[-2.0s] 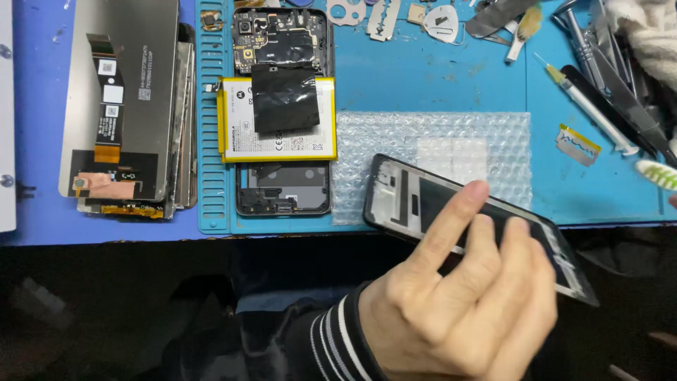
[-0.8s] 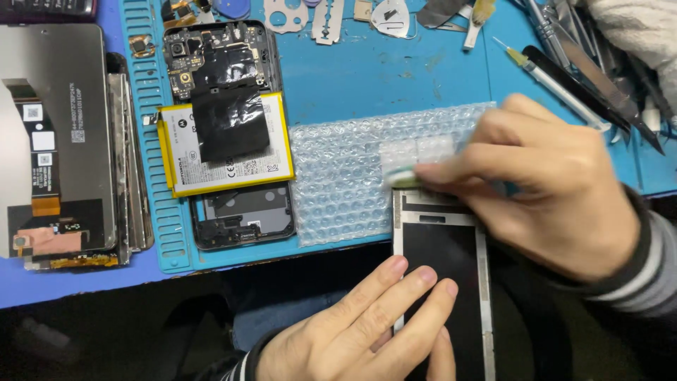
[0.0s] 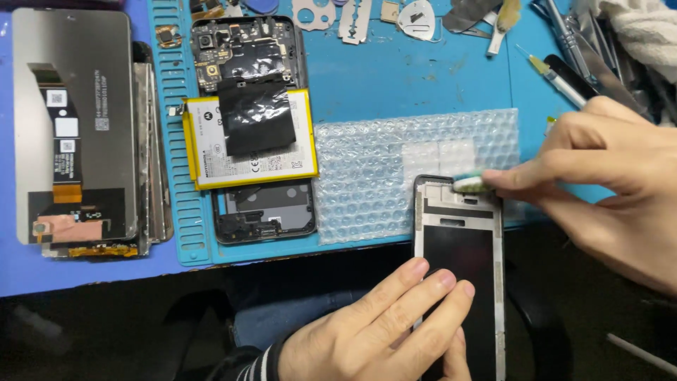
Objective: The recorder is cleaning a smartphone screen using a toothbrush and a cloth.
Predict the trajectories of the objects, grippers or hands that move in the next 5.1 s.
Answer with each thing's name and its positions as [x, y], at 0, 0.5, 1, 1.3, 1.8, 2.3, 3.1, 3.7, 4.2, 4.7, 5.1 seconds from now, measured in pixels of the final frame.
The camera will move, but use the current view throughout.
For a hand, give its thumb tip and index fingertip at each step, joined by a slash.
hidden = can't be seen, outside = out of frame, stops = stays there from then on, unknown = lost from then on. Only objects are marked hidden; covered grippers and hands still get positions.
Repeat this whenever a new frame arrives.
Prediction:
phone mid-frame with black centre and silver rim: [459, 284] [458, 279] [466, 286] [486, 314] [489, 227] [464, 225] [459, 222] [457, 222] [460, 235] [480, 302] [473, 254]
white and green toothbrush head: [473, 184] [530, 200] [578, 186] [552, 232] [572, 257] [572, 191] [529, 171] [549, 177] outside [644, 122] [599, 88]
left hand: [459, 320]/[461, 297] [442, 318]/[460, 292] [447, 324]/[460, 310] [471, 355]/[478, 333] [442, 283]/[429, 210] [465, 272]/[486, 238] [461, 271]/[472, 235] [462, 269]/[473, 233] [461, 284]/[480, 251] [503, 370]/[511, 347] outside
right hand: [529, 196]/[499, 192] [558, 218]/[566, 213] [617, 205]/[602, 184] [575, 238]/[566, 215] [592, 262]/[602, 244] [608, 208]/[610, 189] [574, 182]/[556, 175] [570, 188]/[566, 180] outside outside [537, 194]/[508, 175]

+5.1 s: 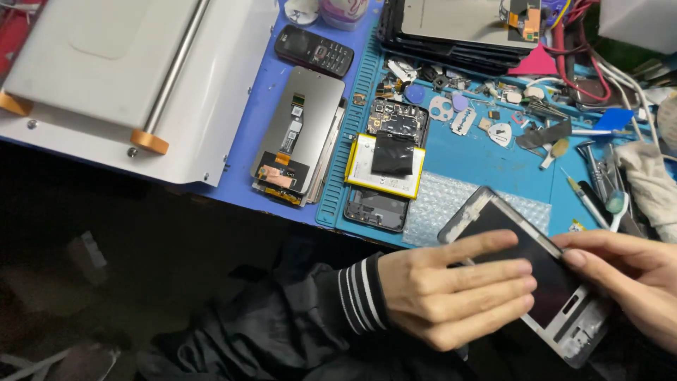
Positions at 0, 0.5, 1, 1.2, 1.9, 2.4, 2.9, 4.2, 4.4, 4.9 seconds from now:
phone mid-frame with black centre and silver rim: [526, 273] [419, 193] [392, 182] [403, 179] [404, 172] stops
black smartphone screen with silver back and flex cable: [471, 19] [471, 19] [471, 19] [471, 19] [471, 19] outside outside outside [554, 5] [537, 222]
left hand: [507, 302]/[529, 289] [368, 245]/[365, 206] [377, 244]/[368, 201] [377, 241]/[374, 199] [411, 225]/[397, 189] [460, 28]/outside [437, 18]/outside outside [534, 31]/outside [550, 235]/[529, 196]
right hand: [574, 261]/[555, 244] [448, 218]/[447, 192] [421, 206]/[423, 178] [443, 209]/[436, 185] [553, 219]/[540, 204] [563, 227]/[556, 211] [564, 224]/[557, 208] [559, 225]/[552, 212] [576, 226]/[583, 206] [608, 246]/[627, 227]

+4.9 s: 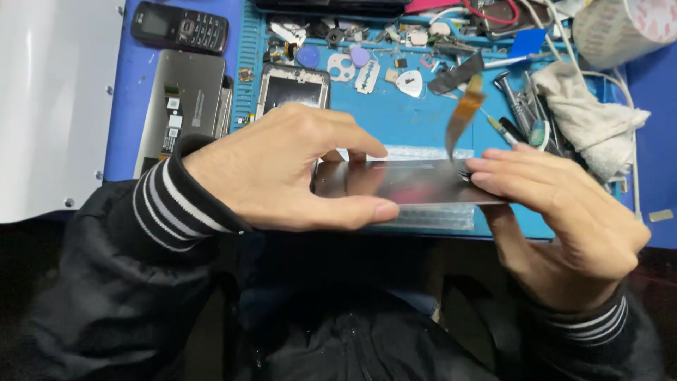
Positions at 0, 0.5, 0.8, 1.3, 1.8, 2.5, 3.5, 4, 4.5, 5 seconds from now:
black smartphone screen with silver back and flex cable: [410, 182] [436, 182] [458, 172] [415, 218] [421, 203] [433, 201] [450, 188] [401, 175] [409, 163] [428, 180]
bubble wrap pouch with white label: [407, 210] [407, 210] [407, 210] [407, 210] [407, 210] [443, 187] [451, 217] [415, 177] [421, 162] [429, 180]
left hand: [382, 210]/[379, 163] [350, 227]/[327, 168] [372, 238]/[369, 228] [401, 259]/[397, 151] [399, 239]/[404, 155] [404, 241]/[435, 151] [430, 324]/[409, 206] outside/[361, 280] [367, 202]/[374, 100] [395, 204]/[393, 114]
right hand: [476, 196]/[483, 176] [490, 211]/[491, 179] [506, 218]/[524, 180] [463, 211]/[460, 182] [536, 190]/[524, 171] [513, 241]/[535, 214] [442, 136]/[438, 120] unknown

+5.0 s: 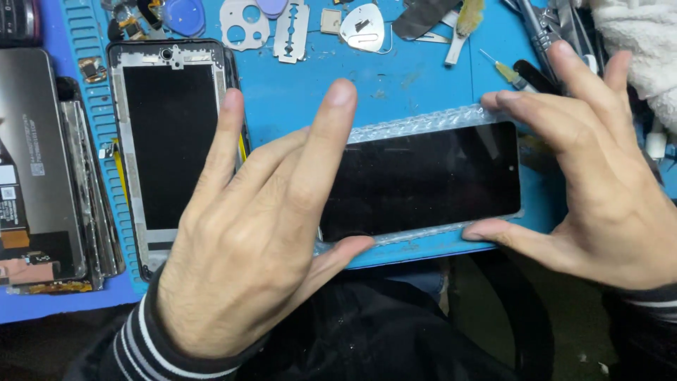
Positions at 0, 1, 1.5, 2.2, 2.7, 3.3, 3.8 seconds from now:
black smartphone screen with silver back and flex cable: [418, 182] [432, 177] [400, 194] stops
bubble wrap pouch with white label: [418, 180] [426, 169] [391, 187] stops
off-white cleaning cloth: [643, 48] [643, 48] [643, 48] [676, 59] [565, 227] outside outside
razor blade with yellow tape: [537, 153] [546, 146] [556, 141] [571, 156] stops
left hand: [370, 239]/[336, 112] [429, 262]/[442, 100] [450, 271]/[424, 136] [446, 272]/[443, 179] outside/[453, 359] outside outside
right hand: [472, 236]/[504, 105] [567, 154]/[581, 131] [583, 153]/[580, 138] [673, 62]/[644, 54] unknown

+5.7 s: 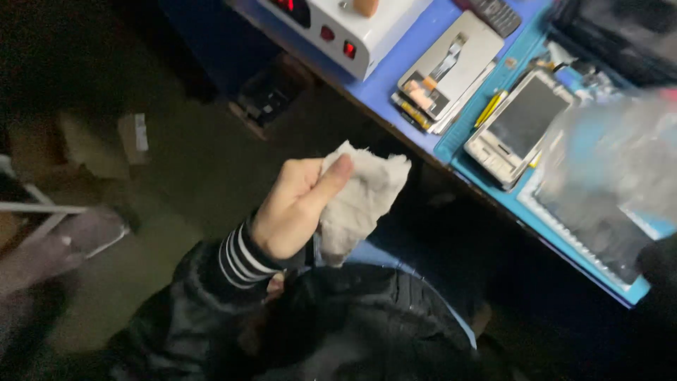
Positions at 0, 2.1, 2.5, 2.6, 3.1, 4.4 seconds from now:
off-white cleaning cloth: [358, 199] [377, 183] [402, 200] [411, 206] [567, 271] [617, 308]
clear plastic spray bottle: [619, 164] hidden outside outside outside hidden
left hand: [347, 164]/[341, 206] [363, 176]/[380, 181] [371, 189]/[390, 187] [374, 195]/[394, 192] [571, 246]/[563, 249] [633, 320]/[621, 310]

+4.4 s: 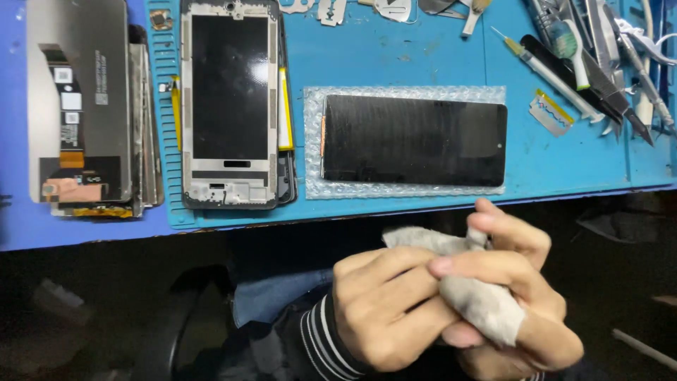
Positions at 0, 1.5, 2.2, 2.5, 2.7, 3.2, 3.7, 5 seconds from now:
off-white cleaning cloth: [460, 280] [457, 149] [477, 154] [440, 154] [451, 149] [438, 155] [425, 156] [468, 157]
left hand: [474, 306]/[456, 298] [357, 187]/[363, 152] [358, 194]/[359, 149] [362, 197]/[360, 147] [363, 198]/[359, 146] [368, 201]/[359, 140] [374, 199]/[362, 130] [383, 195]/[358, 108]
right hand: [463, 331]/[463, 290] [478, 178]/[465, 137] [486, 184]/[467, 155] [468, 181]/[449, 156] [468, 180]/[442, 151] [478, 166]/[457, 142] [467, 183]/[428, 145] [500, 192]/[472, 163]

